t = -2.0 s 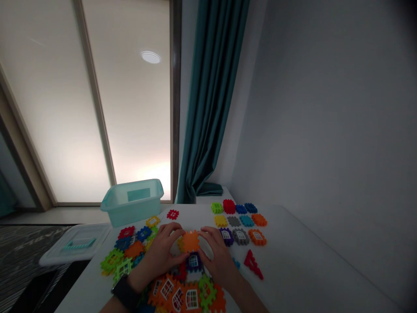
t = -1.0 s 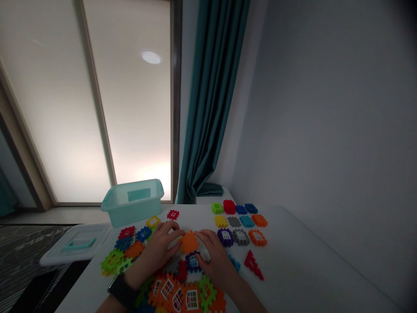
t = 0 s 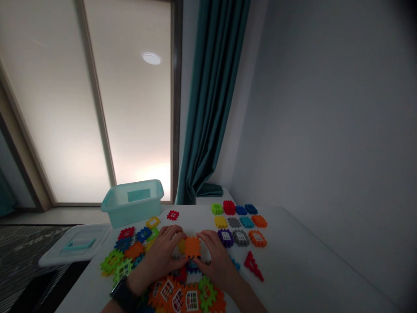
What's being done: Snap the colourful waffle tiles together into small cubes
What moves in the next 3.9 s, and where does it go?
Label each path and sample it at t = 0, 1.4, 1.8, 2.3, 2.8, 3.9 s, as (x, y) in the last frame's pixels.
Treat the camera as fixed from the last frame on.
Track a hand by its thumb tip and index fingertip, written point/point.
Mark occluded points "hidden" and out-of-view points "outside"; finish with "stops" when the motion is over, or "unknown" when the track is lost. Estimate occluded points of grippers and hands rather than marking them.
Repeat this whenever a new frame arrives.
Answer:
solid orange waffle tile: (192, 246) (188, 246) (188, 245) (191, 238) (191, 242) (202, 237)
left hand: (184, 258)/(187, 242) (176, 240)/(185, 238) (178, 239)/(180, 241) (184, 241)/(183, 249) (186, 244)/(182, 250) (199, 249)/(195, 237)
right hand: (200, 260)/(195, 237) (201, 254)/(194, 247) (199, 253)/(192, 248) (201, 233)/(200, 239) (199, 241)/(195, 244) (206, 249)/(203, 238)

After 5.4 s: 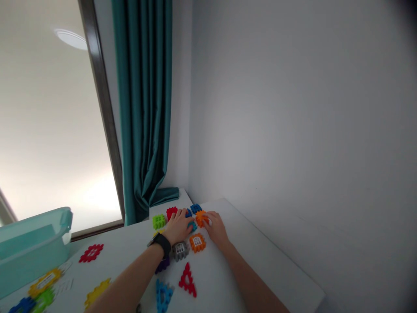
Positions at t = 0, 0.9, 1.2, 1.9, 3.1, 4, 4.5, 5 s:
solid orange waffle tile: (202, 218) (202, 219) (202, 219) (198, 222) (185, 229) stops
solid yellow waffle tile: (98, 294) (98, 294) (98, 294) (98, 294) (98, 294) (101, 280) (89, 298) (79, 298)
left hand: (192, 227)/(195, 223) (194, 229)/(197, 222) (194, 229)/(197, 222) (186, 231)/(189, 223) (73, 296)/(85, 284) (73, 312)/(84, 284) outside/(85, 288) outside/(72, 290)
right hand: (205, 221)/(201, 217) (206, 223)/(202, 219) (206, 224)/(202, 220) (199, 225)/(194, 220) (113, 283)/(102, 294) (110, 289)/(102, 280) (106, 305)/(87, 297) (100, 299)/(81, 306)

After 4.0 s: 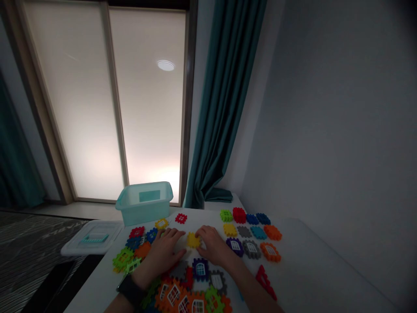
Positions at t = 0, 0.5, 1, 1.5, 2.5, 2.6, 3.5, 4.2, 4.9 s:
left hand: (183, 251)/(186, 237) (185, 258)/(190, 239) (183, 254)/(187, 236) (188, 256)/(190, 234) (186, 251)/(188, 234) (186, 251)/(188, 234) (185, 243)/(187, 243) (185, 240)/(184, 252) (188, 254)/(191, 238)
right hand: (199, 250)/(195, 240) (204, 258)/(195, 245) (204, 252)/(196, 249) (207, 245)/(202, 242) (203, 251)/(197, 242) (204, 251)/(197, 242) (203, 242)/(199, 243) (202, 240)/(200, 245) (207, 252)/(201, 246)

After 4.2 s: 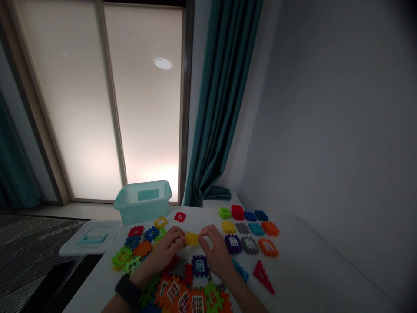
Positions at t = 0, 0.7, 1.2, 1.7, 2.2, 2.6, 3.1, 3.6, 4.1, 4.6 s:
solid yellow waffle tile: (192, 239) (195, 240) (200, 234) (216, 223) (228, 223) stops
left hand: (184, 237)/(183, 250) (187, 251)/(190, 236) (190, 241)/(194, 231) (209, 228)/(211, 221) (222, 226)/(222, 221) (223, 227)/(223, 222) (223, 229)/(223, 223) (223, 229)/(222, 221) (209, 231)/(210, 226) (183, 234)/(187, 229)
right hand: (201, 237)/(199, 242) (206, 248)/(200, 243) (212, 243)/(206, 239) (242, 228)/(236, 221) (256, 227)/(250, 220) (256, 227)/(250, 220) (256, 228)/(250, 221) (255, 229)/(249, 222) (245, 232)/(238, 225) (211, 236)/(204, 233)

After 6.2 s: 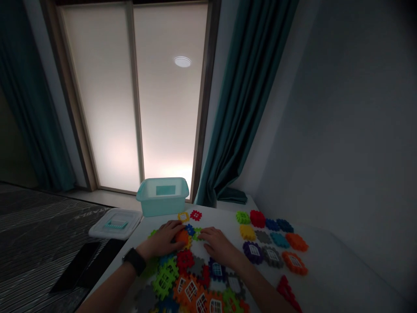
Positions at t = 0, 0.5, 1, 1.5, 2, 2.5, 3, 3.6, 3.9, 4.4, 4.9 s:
lime green window tile: (198, 234) (208, 236) (210, 234) (202, 230) (197, 233) (194, 228) (194, 226) (192, 229) (194, 231) (195, 231) (196, 228)
solid orange waffle tile: (182, 237) (192, 236) (192, 235) (191, 237) (193, 239) stops
blue waffle tile: (190, 230) (199, 231) (199, 230) hidden hidden hidden hidden hidden hidden hidden hidden
left hand: (183, 245)/(187, 227) (192, 244)/(195, 228) (188, 240)/(193, 227) (191, 244)/(194, 220) (191, 242)/(195, 223) (188, 239)/(193, 219) (189, 230)/(190, 224) (187, 223)/(186, 231) (188, 229)/(189, 228) (189, 240)/(191, 224) (187, 236)/(190, 226)
right hand: (208, 246)/(197, 241) (214, 246)/(207, 241) (214, 242)/(209, 230) (209, 240)/(203, 225) (204, 243)/(196, 228) (204, 238)/(200, 229) (205, 231)/(201, 232) (203, 238)/(196, 228) (204, 239)/(196, 230) (204, 239)/(197, 228) (204, 238)/(198, 227)

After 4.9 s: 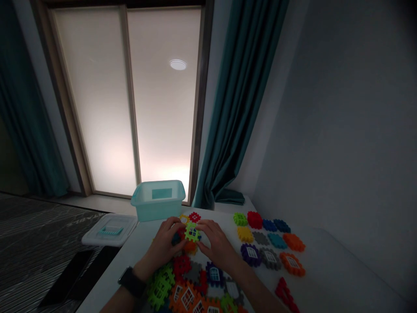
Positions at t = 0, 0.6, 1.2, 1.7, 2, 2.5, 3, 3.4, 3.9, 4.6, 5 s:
left hand: (183, 241)/(186, 230) (182, 236)/(189, 231) (183, 246)/(187, 229) (182, 243)/(186, 226) (186, 243)/(188, 233) (181, 226)/(182, 244) (187, 240)/(186, 242) (187, 245)/(189, 232) (186, 243)/(187, 226) (185, 243)/(188, 227) (189, 238)/(193, 223)
right hand: (201, 242)/(194, 231) (202, 243)/(194, 235) (201, 244)/(195, 238) (200, 241)/(195, 237) (201, 238)/(195, 239) (205, 232)/(205, 235) (200, 239)/(194, 240) (201, 242)/(194, 243) (201, 241)/(196, 238) (203, 242)/(198, 236) (209, 238)/(202, 227)

